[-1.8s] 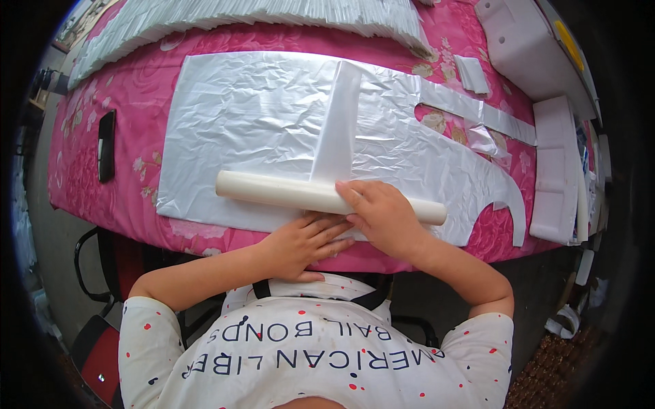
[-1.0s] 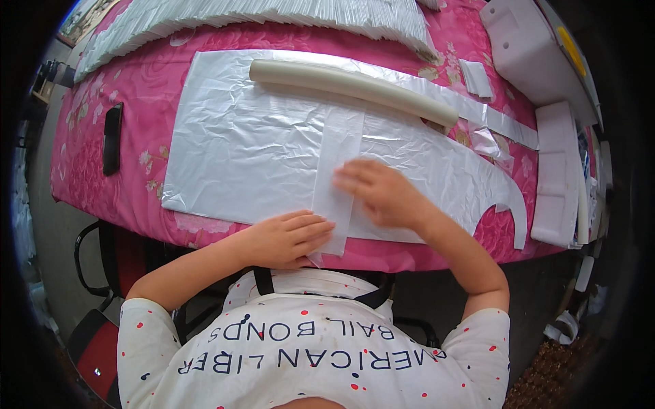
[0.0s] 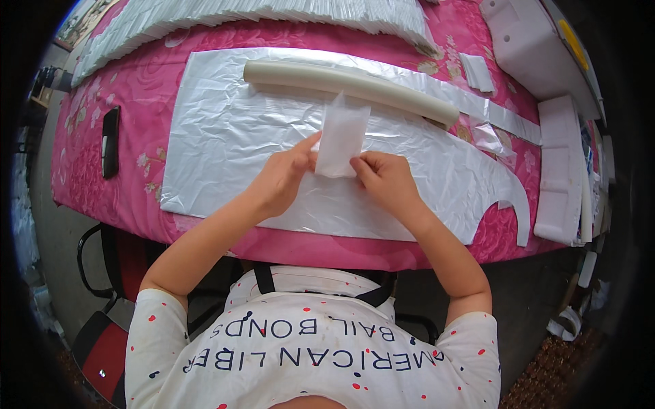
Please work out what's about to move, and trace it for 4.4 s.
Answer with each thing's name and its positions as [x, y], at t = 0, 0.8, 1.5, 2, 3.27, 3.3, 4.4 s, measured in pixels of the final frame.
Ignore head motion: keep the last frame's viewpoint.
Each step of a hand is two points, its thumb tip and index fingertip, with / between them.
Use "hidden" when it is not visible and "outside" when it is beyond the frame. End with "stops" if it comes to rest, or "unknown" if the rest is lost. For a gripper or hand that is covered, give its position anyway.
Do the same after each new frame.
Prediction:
folded white plastic apron: [341, 141] [344, 139] [339, 180] [340, 146] [477, 66] stops
left hand: [310, 163]/[320, 138] [326, 168]/[339, 136] [308, 203]/[331, 184] [322, 155]/[315, 117] [244, 258]/[254, 258] [243, 259]/[252, 258] [258, 212]/[258, 182]
right hand: [355, 165]/[354, 168] [363, 160]/[349, 137] [357, 194]/[349, 184] [353, 147]/[359, 165] [257, 215]/[263, 171] [250, 230]/[251, 186] [433, 94]/[442, 75]

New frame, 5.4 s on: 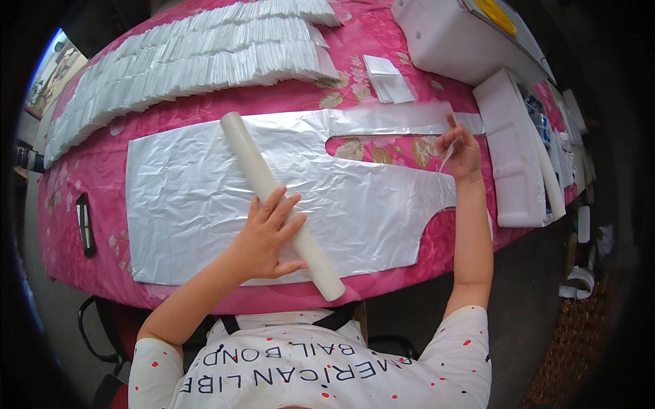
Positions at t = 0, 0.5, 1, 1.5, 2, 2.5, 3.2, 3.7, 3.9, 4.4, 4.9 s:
white roller tube: [278, 204] [296, 208] [319, 222] [323, 225] [317, 224] [321, 223] [314, 225] stops
white plastic apron sheet: [292, 189] [293, 197] [293, 197] [293, 197] [287, 199] [281, 201] [289, 195] [288, 190] [293, 185] [277, 198] [286, 185]
left hand: [304, 263]/[301, 218] [325, 263]/[307, 199] [339, 273]/[337, 218] [343, 263]/[338, 217] [157, 226]/[159, 218] [289, 226]/[294, 195] [303, 229]/[303, 193] [301, 231]/[299, 193] [305, 231]/[303, 193] [303, 230]/[303, 192] [309, 227]/[307, 191]
right hand: [464, 125]/[449, 120] [444, 173]/[445, 159] [478, 211]/[482, 201] [406, 231]/[408, 227] [336, 298]/[351, 279] [322, 310]/[342, 306] [321, 126]/[318, 151] [445, 104]/[440, 98] [498, 117]/[494, 107] [239, 146]/[231, 124] [130, 242]/[126, 216]

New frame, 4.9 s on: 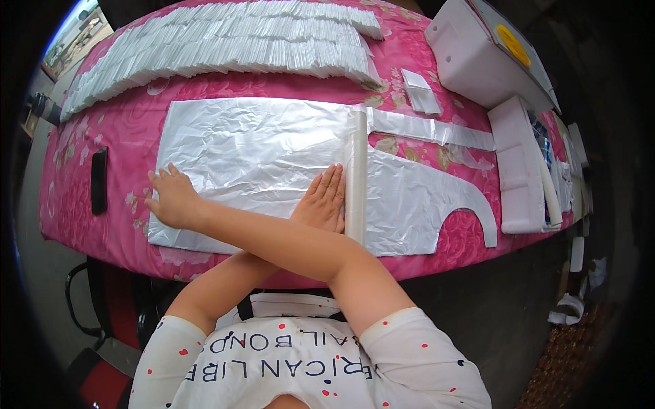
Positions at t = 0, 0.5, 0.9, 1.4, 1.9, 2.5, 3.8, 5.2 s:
white roller tube: [356, 199] [356, 199] [349, 205] [228, 195] [178, 187] [213, 194] [249, 245] [301, 210]
white plastic apron sheet: [319, 172] [321, 180] [323, 183] [232, 172] [182, 175] [217, 168] [262, 222] [309, 184]
left hand: [340, 211]/[343, 176] [319, 118]/[332, 123] [317, 111]/[327, 121] [162, 198]/[172, 189] [189, 265]/[155, 235] [188, 288]/[246, 257] [209, 302]/[244, 315] [306, 287]/[315, 240]
right hand: [153, 201]/[153, 175] [363, 222]/[364, 197] [355, 240]/[348, 204] [217, 238]/[205, 211] [157, 189]/[156, 159] [201, 129]/[204, 112] [299, 155]/[297, 160] [331, 109]/[333, 108]

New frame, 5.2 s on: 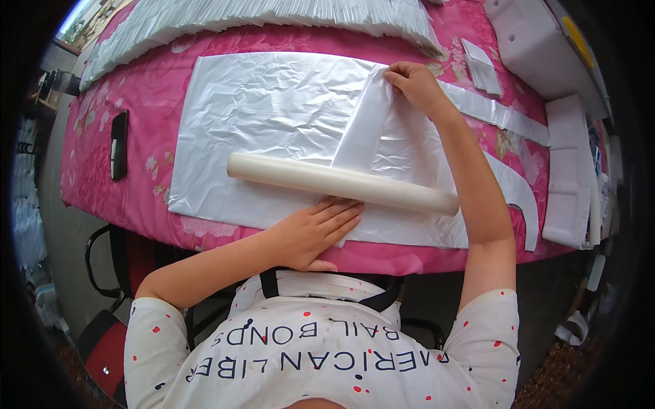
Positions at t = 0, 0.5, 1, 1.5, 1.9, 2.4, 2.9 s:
white roller tube: [345, 183] [351, 189] [379, 187] [376, 91] [371, 95] stops
white plastic apron sheet: [356, 153] [352, 151] [352, 156] [351, 166] [349, 172] [351, 183] [354, 151]
left hand: [340, 268]/[357, 218] [346, 278]/[358, 227] [336, 275]/[362, 236] [341, 278]/[366, 245] [325, 262]/[334, 251] [330, 252]/[340, 169] [346, 209]/[346, 155]
right hand: [386, 73]/[387, 72] [370, 202]/[366, 173] [403, 202]/[402, 174] [383, 102]/[379, 77] [371, 213]/[346, 196] [368, 206]/[355, 194] [360, 158]/[368, 176]

